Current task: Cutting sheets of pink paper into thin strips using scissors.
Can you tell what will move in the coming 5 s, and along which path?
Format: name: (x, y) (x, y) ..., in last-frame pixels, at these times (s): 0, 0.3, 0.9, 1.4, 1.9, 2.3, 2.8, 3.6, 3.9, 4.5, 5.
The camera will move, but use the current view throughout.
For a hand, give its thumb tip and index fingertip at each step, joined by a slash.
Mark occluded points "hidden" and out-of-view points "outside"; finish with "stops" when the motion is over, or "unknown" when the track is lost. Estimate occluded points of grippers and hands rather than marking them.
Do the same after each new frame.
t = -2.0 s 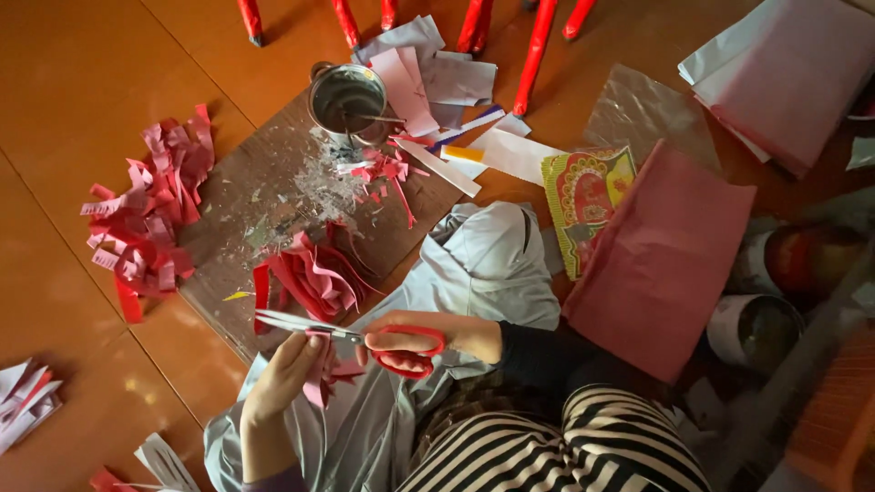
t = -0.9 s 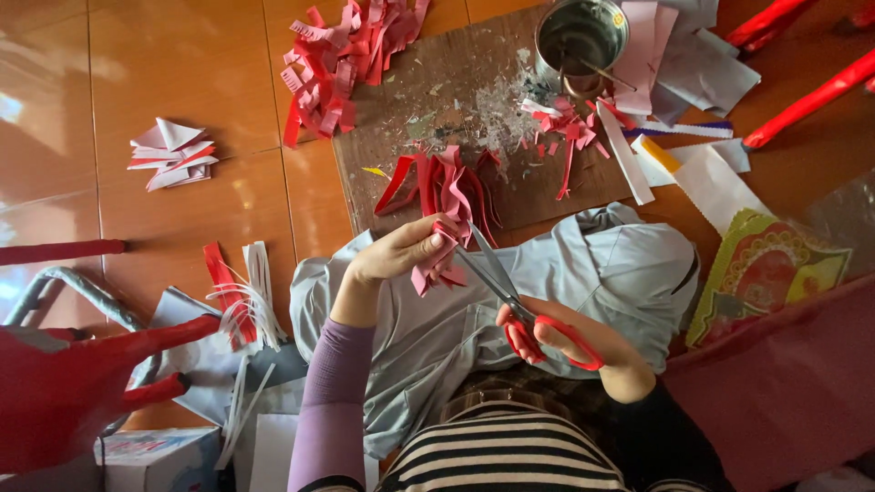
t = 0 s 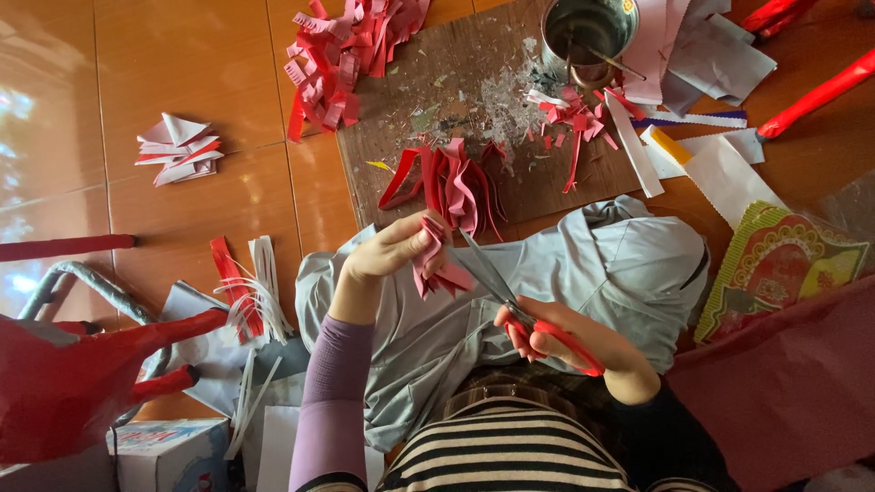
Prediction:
red-handled scissors: (520, 313) (511, 297) (519, 310) (519, 310) (518, 310) (516, 308) (504, 294) (517, 261) (498, 262) (501, 278) (501, 318)
folded bunch of pink paper strips: (433, 260) (437, 265) (428, 264) (427, 263) (423, 261) (424, 261) (443, 280) (451, 284) (459, 301) (451, 280) (435, 272)
left hand: (424, 233)/(438, 245) (453, 258)/(460, 266) (415, 233)/(431, 250) (422, 239)/(441, 250) (419, 235)/(430, 250) (429, 245)/(440, 257) (457, 261)/(465, 276) (446, 260)/(463, 278) (445, 256)/(467, 278) (425, 240)/(449, 251) (402, 235)/(426, 243)
right hand: (527, 341)/(497, 324) (519, 314)/(496, 318) (535, 341)/(498, 323) (532, 334)/(499, 325) (533, 337)/(500, 326) (537, 332)/(501, 329) (509, 311)/(493, 316) (487, 304)/(493, 271) (470, 281)/(486, 251) (503, 303)/(487, 294) (505, 352)/(494, 336)

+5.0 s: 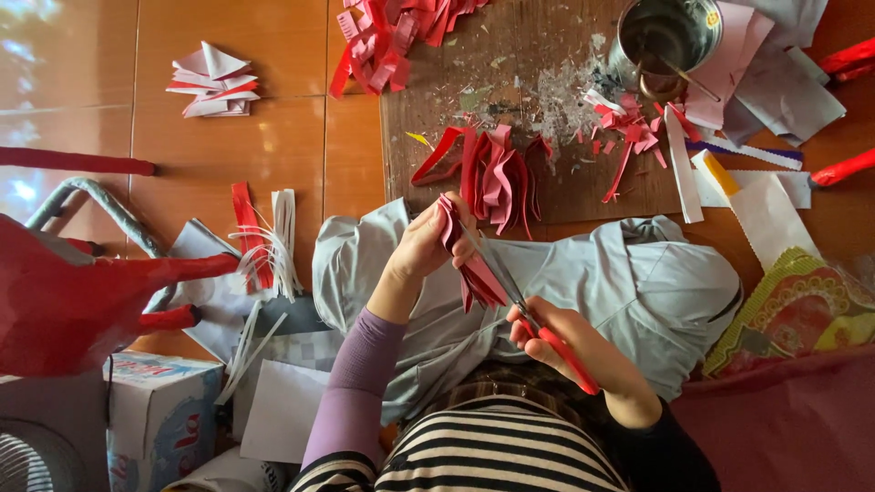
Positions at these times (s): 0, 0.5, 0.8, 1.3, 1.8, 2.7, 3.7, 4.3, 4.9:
red-handled scissors: (525, 312) (528, 311) (532, 304) (530, 292) (522, 319) (526, 318) (526, 303) (524, 292) (543, 247)
folded bunch of pink paper strips: (465, 254) (467, 253) (465, 255) (463, 263) (455, 262) (455, 259) (470, 269) (477, 280) (490, 276)
left hand: (438, 210)/(460, 222) (442, 210)/(467, 225) (468, 239)/(482, 250) (469, 244)/(488, 251) (428, 217)/(456, 235) (432, 217)/(461, 235) (481, 256)/(485, 276) (498, 268)/(488, 284) (504, 250)/(513, 268)
right hand: (526, 348)/(513, 328) (528, 346)/(514, 327) (552, 328)/(516, 325) (552, 311)/(517, 316) (528, 357)/(509, 337) (534, 353)/(514, 337) (538, 323)/(515, 323) (543, 317)/(515, 313) (518, 259)/(531, 237)

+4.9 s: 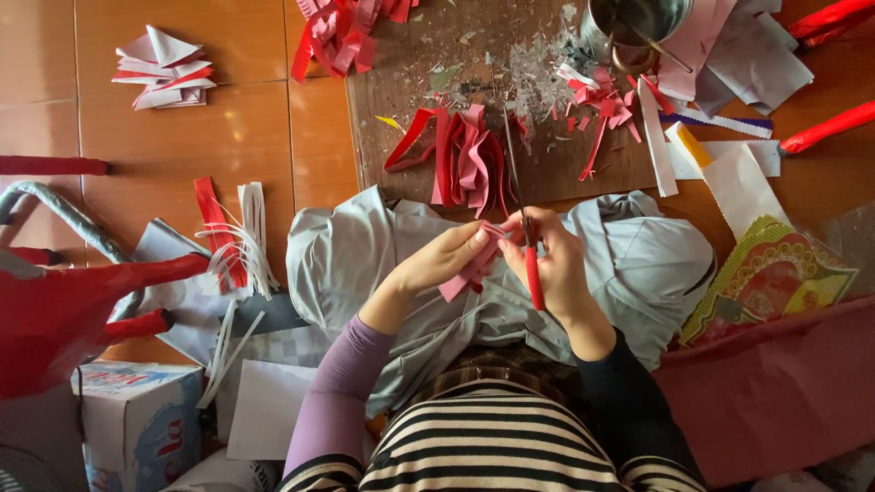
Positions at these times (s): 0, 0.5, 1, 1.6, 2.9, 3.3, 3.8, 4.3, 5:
red-handled scissors: (526, 230) (533, 225) (528, 203) (492, 253) stops
folded bunch of pink paper strips: (473, 261) (487, 241) (473, 232) (439, 240) (439, 244) (445, 239) (450, 238) stops
left hand: (487, 234)/(496, 252) (493, 250)/(504, 239) (492, 228)/(497, 227) (463, 221)/(463, 219) (456, 231)/(471, 229) (457, 233)/(471, 234) (462, 235)/(466, 242) stops
right hand: (501, 242)/(514, 220) (512, 225)/(521, 201) (503, 217)/(513, 201) (483, 276)/(480, 248) (474, 268)/(472, 254) (471, 274)/(466, 262) (471, 273)/(470, 256) (481, 269)/(475, 260) (478, 267)/(478, 263)

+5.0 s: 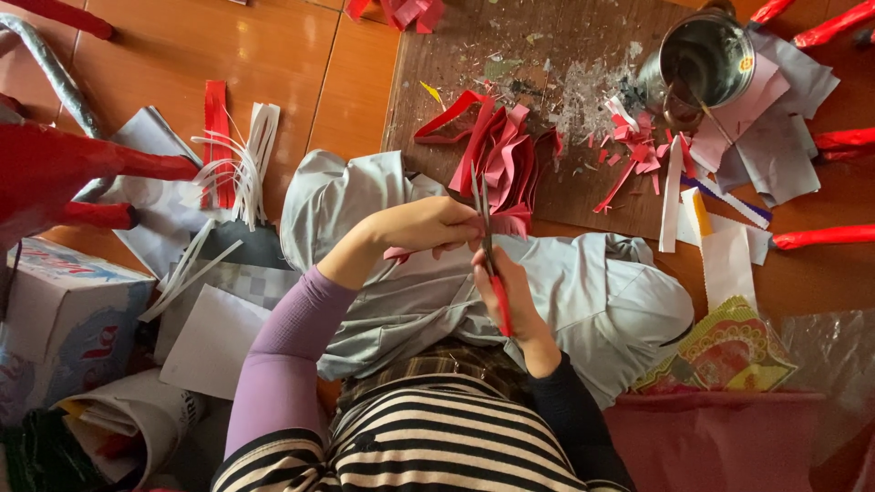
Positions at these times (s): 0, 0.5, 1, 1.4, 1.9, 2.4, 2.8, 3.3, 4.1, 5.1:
folded bunch of pink paper strips: (468, 231) (471, 229) (473, 230) (475, 229) (481, 226) (483, 225) (482, 221) (480, 217) (489, 220) (497, 219)
left hand: (479, 232)/(475, 244) (479, 232)/(470, 248) (476, 235)/(468, 252) (474, 236)/(464, 254) (473, 238)/(462, 256) (472, 236)/(459, 255) (468, 229)/(458, 247) (471, 226)/(460, 247) (468, 236)/(460, 253) (475, 227)/(467, 241)

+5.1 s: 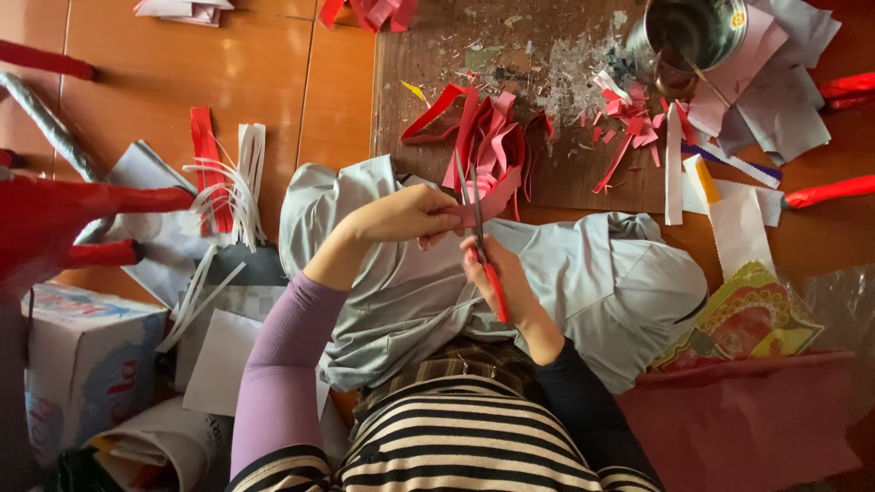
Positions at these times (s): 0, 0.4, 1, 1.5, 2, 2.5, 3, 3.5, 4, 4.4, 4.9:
red-handled scissors: (480, 245) (479, 243) (482, 242) (484, 235) (491, 237) (490, 233) (485, 232) (444, 177) (413, 26) (468, 164) (626, 158)
folded bunch of pink paper strips: (481, 209) (490, 205) (492, 196) (488, 194) (495, 192) (490, 190) (484, 181) (442, 123) outside (371, 3) (371, 3)
left hand: (460, 220)/(454, 235) (464, 223)/(463, 236) (463, 220)/(463, 231) (465, 211)/(466, 213) (468, 199)/(471, 204) (474, 198)/(477, 195) (471, 187)/(473, 184) (423, 124)/(417, 129) outside (452, 193)/(455, 193) (446, 171)/(452, 165)
right hand: (466, 262)/(463, 251) (464, 261)/(461, 258) (463, 259)/(463, 261) (464, 252)/(464, 252) (469, 247)/(467, 247) (469, 245)/(467, 246) (465, 246)/(464, 241) (439, 188)/(435, 170) (430, 38)/(417, 61) (455, 192)/(460, 179) (624, 156)/(611, 158)

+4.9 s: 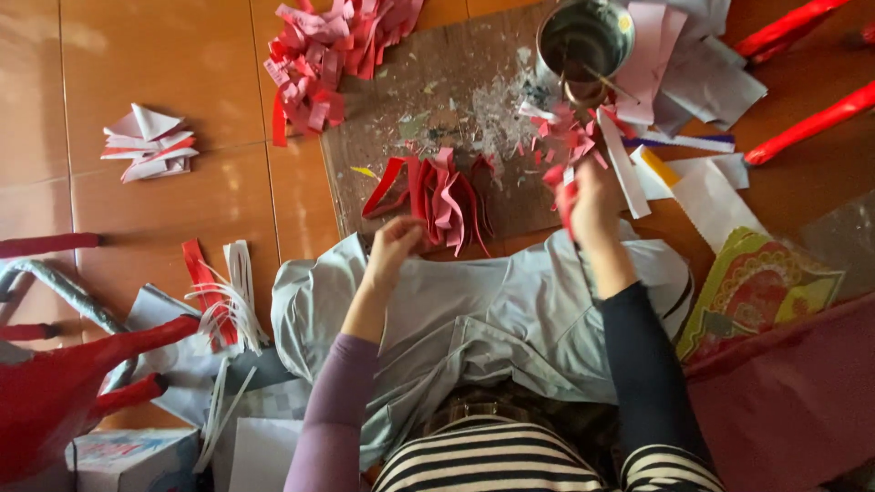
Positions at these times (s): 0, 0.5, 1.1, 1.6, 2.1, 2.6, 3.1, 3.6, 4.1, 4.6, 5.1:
red-handled scissors: (567, 178) (553, 209) (544, 202) (545, 205) (528, 201) stops
folded pink and red paper strip: (386, 186) (400, 182) (404, 198) (419, 189) (407, 205) (403, 208) (387, 211) (382, 223) (363, 233) (344, 224) (347, 224)
left hand: (419, 229)/(424, 222) (404, 185)/(398, 175) (423, 183)/(416, 168) (419, 186)/(416, 161) (425, 205)/(421, 185) (406, 188)/(416, 185) (402, 197)/(416, 192) (410, 204)/(415, 197) (339, 193)/(345, 185) (337, 202)/(346, 196) (343, 199)/(353, 194)
right hand: (572, 173)/(563, 178) (542, 228)/(555, 209) (543, 225)/(552, 196) (546, 221)/(552, 197) (432, 193)/(424, 177) (417, 185)/(413, 181) (413, 197)/(414, 192) (415, 195)/(416, 192) (397, 251)/(402, 251) (444, 230)/(446, 229) (451, 231)/(451, 230)

